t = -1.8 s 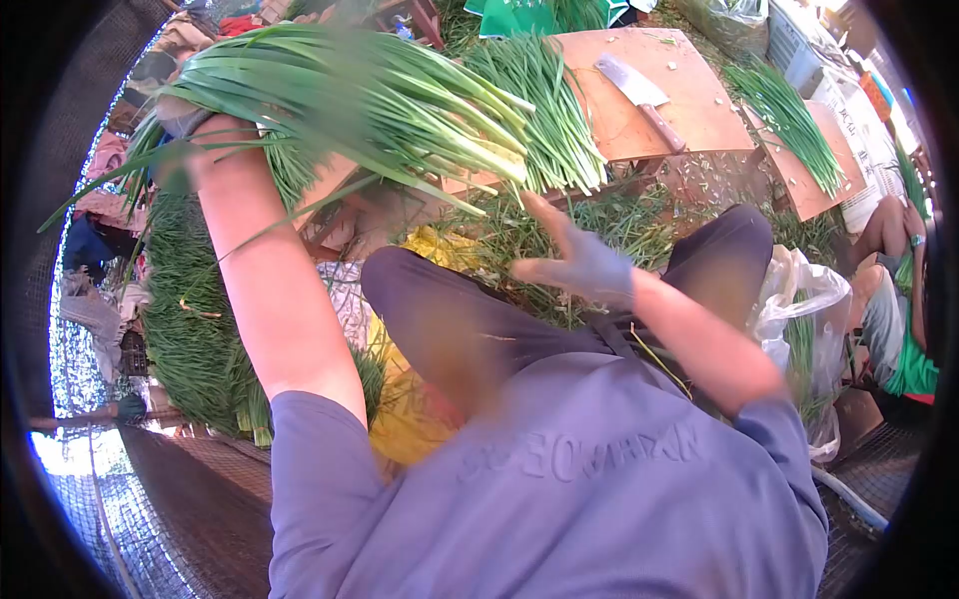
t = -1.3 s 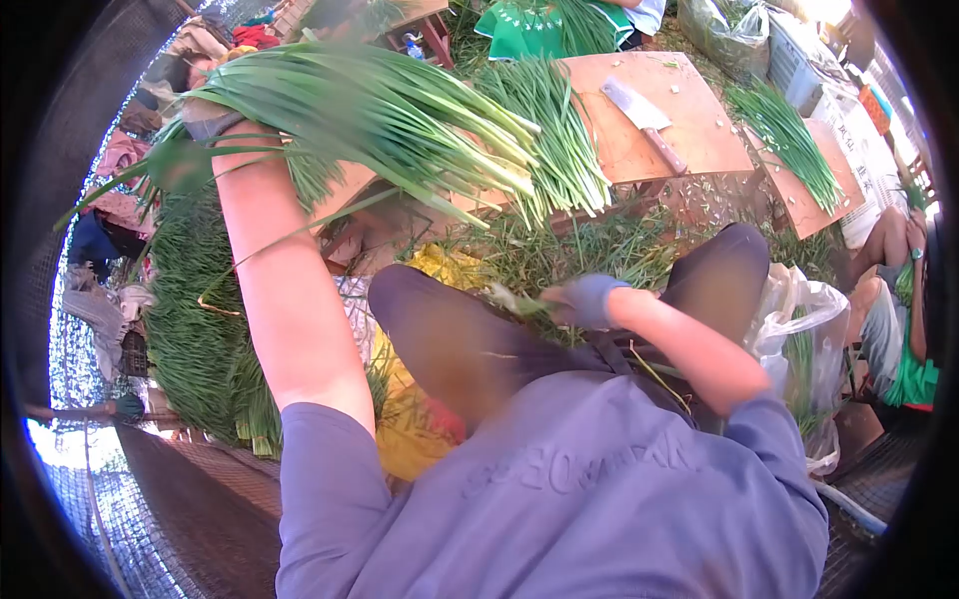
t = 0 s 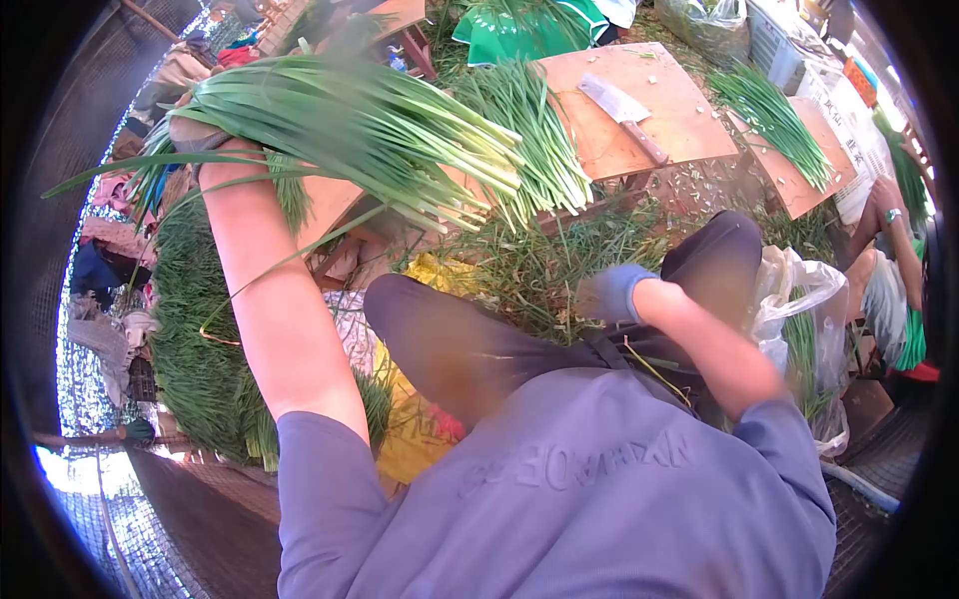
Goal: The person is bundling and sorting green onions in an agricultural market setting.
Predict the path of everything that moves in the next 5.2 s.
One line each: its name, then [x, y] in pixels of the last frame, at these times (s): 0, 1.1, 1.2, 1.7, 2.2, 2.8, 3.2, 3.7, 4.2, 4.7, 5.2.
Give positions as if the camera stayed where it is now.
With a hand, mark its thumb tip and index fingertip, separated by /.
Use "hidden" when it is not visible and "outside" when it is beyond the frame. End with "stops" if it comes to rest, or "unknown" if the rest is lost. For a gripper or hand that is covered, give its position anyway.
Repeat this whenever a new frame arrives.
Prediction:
bunch of green onions: [357, 132] [420, 135] [417, 135] [361, 130] [371, 124] [380, 125] [351, 122] [493, 193] [656, 132] [689, 153] [676, 167]
left hand: [192, 84]/[212, 66] [255, 66]/[274, 56] [265, 55]/[286, 48] [204, 84]/[226, 67] [256, 51]/[287, 42] [216, 67]/[240, 46] [223, 61]/[248, 47] outside [497, 125]/[495, 105] [507, 203]/[534, 206] [646, 118]/[643, 109]
right hand: [563, 297]/[562, 285] [574, 218]/[549, 230] [538, 246]/[538, 253] [570, 303]/[560, 281] [431, 251]/[436, 241] [488, 201]/[489, 196] [566, 294]/[564, 285] [487, 73]/[506, 30] [695, 60]/[675, 69] [754, 91]/[734, 66] [720, 101]/[672, 53]

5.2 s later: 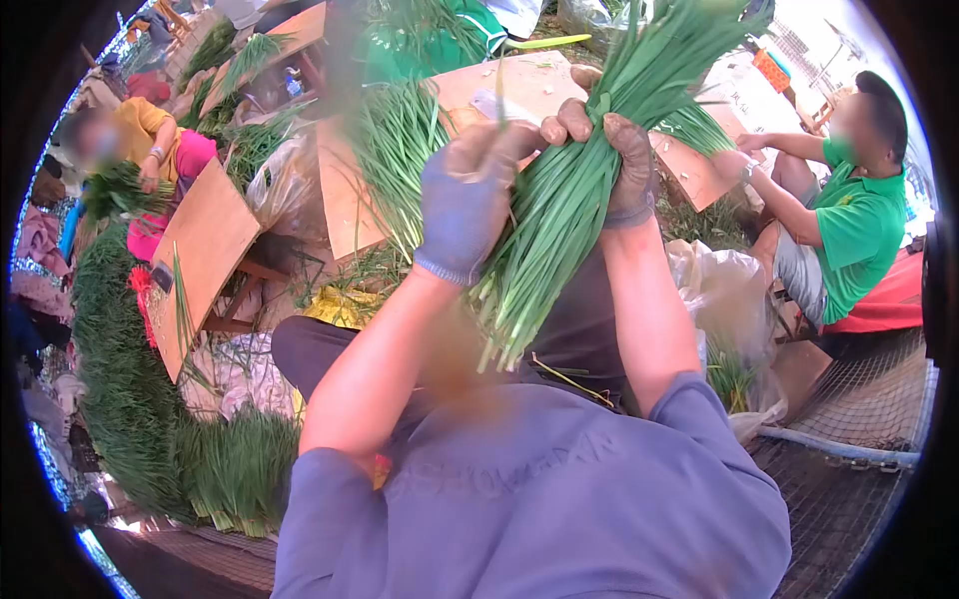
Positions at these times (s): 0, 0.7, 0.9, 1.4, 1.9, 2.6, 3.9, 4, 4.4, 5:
bunch of green onions: [572, 195] [609, 204] [615, 207] [615, 212] [634, 210] [636, 203] [650, 184] [643, 186] [645, 186] [638, 169]
left hand: [539, 145]/[536, 134] [507, 243]/[519, 197] [551, 220]/[549, 206] [542, 243]/[534, 229] [450, 358]/[436, 354] [538, 277]/[547, 313] [536, 279]/[555, 283] [581, 260]/[584, 270] [595, 273]/[586, 279] [593, 252]/[574, 224]
right hand: [623, 123]/[571, 72] [683, 123]/[639, 71] [682, 128]/[639, 75] [696, 134]/[651, 79] [722, 129]/[695, 87] [734, 124]/[702, 69] [721, 107]/[697, 81] [720, 106]/[694, 69] [725, 103]/[698, 68] [713, 84]/[688, 58]

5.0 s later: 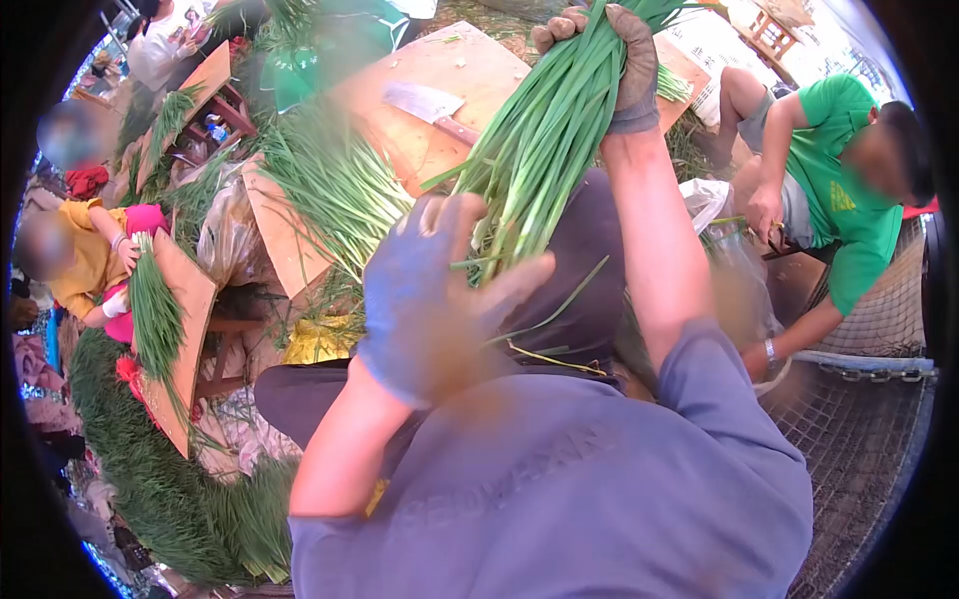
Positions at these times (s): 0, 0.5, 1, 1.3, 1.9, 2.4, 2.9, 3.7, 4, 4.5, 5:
bunch of green onions: [554, 127] [550, 128] [583, 165] [619, 154] [596, 173] [588, 164] [576, 161] [336, 189] stops
left hand: [517, 243]/[486, 217] [488, 288]/[449, 294] [457, 227]/[448, 207] [421, 260]/[413, 257] [438, 175]/[433, 178] [312, 233]/[300, 231] [312, 307]/[314, 310] [275, 230]/[288, 221] [290, 227]/[270, 236] [289, 226]/[278, 221] [296, 214]/[271, 201]
right hand: [620, 5]/outside [613, 15]/[588, 4] [612, 57]/[572, 30] [641, 56]/[604, 32] [608, 71]/[576, 50] [588, 63]/[551, 42] [548, 47]/[515, 34] [307, 100]/[327, 85] [349, 204]/[374, 162] [385, 354]/[372, 340] [370, 322]/[376, 322]

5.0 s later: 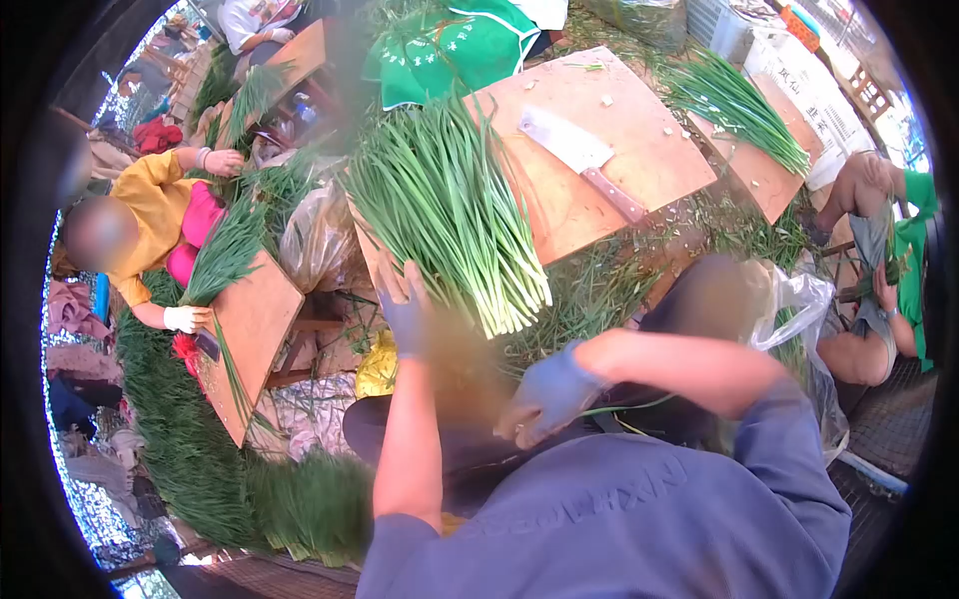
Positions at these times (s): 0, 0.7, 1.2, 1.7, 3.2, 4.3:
left hand: [424, 262]/[392, 239] [452, 233]/[413, 205] [453, 236]/[410, 204] [436, 225]/[418, 200] [405, 241]/[401, 220] [444, 238]/[432, 211]
right hand: [523, 433]/[521, 421] [411, 147]/[413, 142] [409, 58]/[412, 66] [427, 202]/[401, 173] [532, 294]/[500, 298] [411, 165]/[407, 162]

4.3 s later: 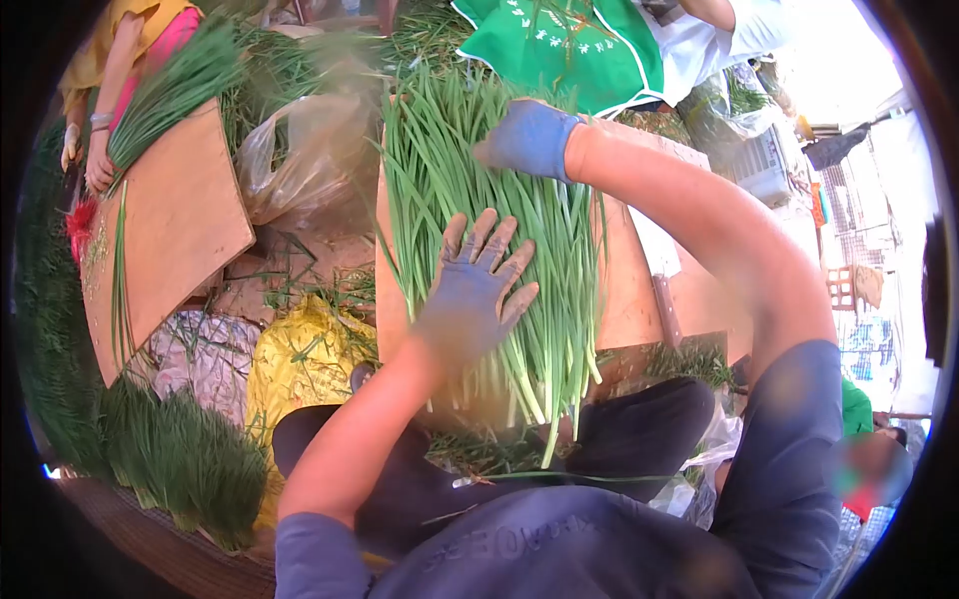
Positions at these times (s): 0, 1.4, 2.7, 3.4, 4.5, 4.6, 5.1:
left hand: [528, 286]/[527, 242] [577, 299]/[590, 257] [580, 297]/[588, 256] [579, 297]/[586, 257] [419, 324]/[386, 299] [432, 318]/[402, 286] [451, 307]/[420, 269]
right hand: [506, 157]/[498, 148] [543, 161]/[555, 172] [605, 124]/[607, 126] [548, 183]/[544, 174] [614, 382]/[657, 331] [641, 439]/[651, 405] [548, 488]/[547, 499]

